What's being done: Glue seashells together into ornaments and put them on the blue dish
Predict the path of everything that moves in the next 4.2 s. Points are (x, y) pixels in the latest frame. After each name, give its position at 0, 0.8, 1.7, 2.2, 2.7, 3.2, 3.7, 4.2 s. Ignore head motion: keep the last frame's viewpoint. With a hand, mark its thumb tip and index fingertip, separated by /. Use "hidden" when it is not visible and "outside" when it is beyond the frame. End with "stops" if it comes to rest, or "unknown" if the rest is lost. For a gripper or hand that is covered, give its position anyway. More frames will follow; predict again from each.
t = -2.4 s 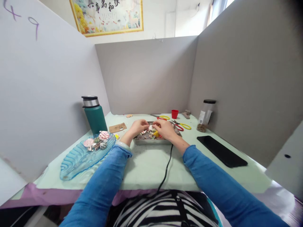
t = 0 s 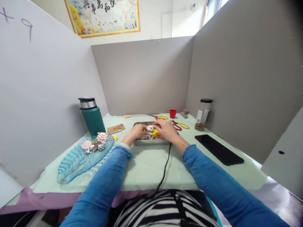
yellow hot glue gun: (156, 133) (156, 133) (158, 131) (164, 116) (168, 119) stops
left hand: (146, 133)/(147, 133) (140, 127)/(141, 126) (140, 129)/(141, 128) (141, 130)/(142, 130) (150, 133)/(153, 132) (150, 134)/(152, 134) (152, 130)/(155, 126) (149, 130)/(150, 130)
right hand: (155, 126)/(153, 126) (156, 128)/(156, 129) (158, 133)/(161, 131) (160, 120)/(162, 118) (162, 123)/(164, 122) stops

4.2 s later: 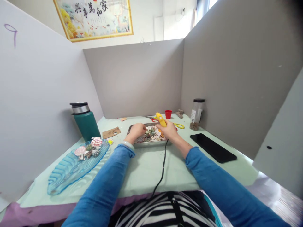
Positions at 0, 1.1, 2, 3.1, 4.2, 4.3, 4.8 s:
small pale seashell: hidden hidden hidden (152, 129) (142, 121) stops
left hand: (145, 132)/(146, 132) (132, 132)/(133, 131) (134, 136)/(137, 138) (153, 130)/(152, 129) (142, 122)/(141, 121) (141, 121)/(140, 120) (140, 120)/(140, 119)
right hand: (158, 125)/(159, 124) (157, 126)/(159, 124) (158, 125)/(159, 125) (154, 126)/(153, 121) (153, 124)/(152, 127) (153, 125)/(152, 128) (152, 126)/(153, 131)

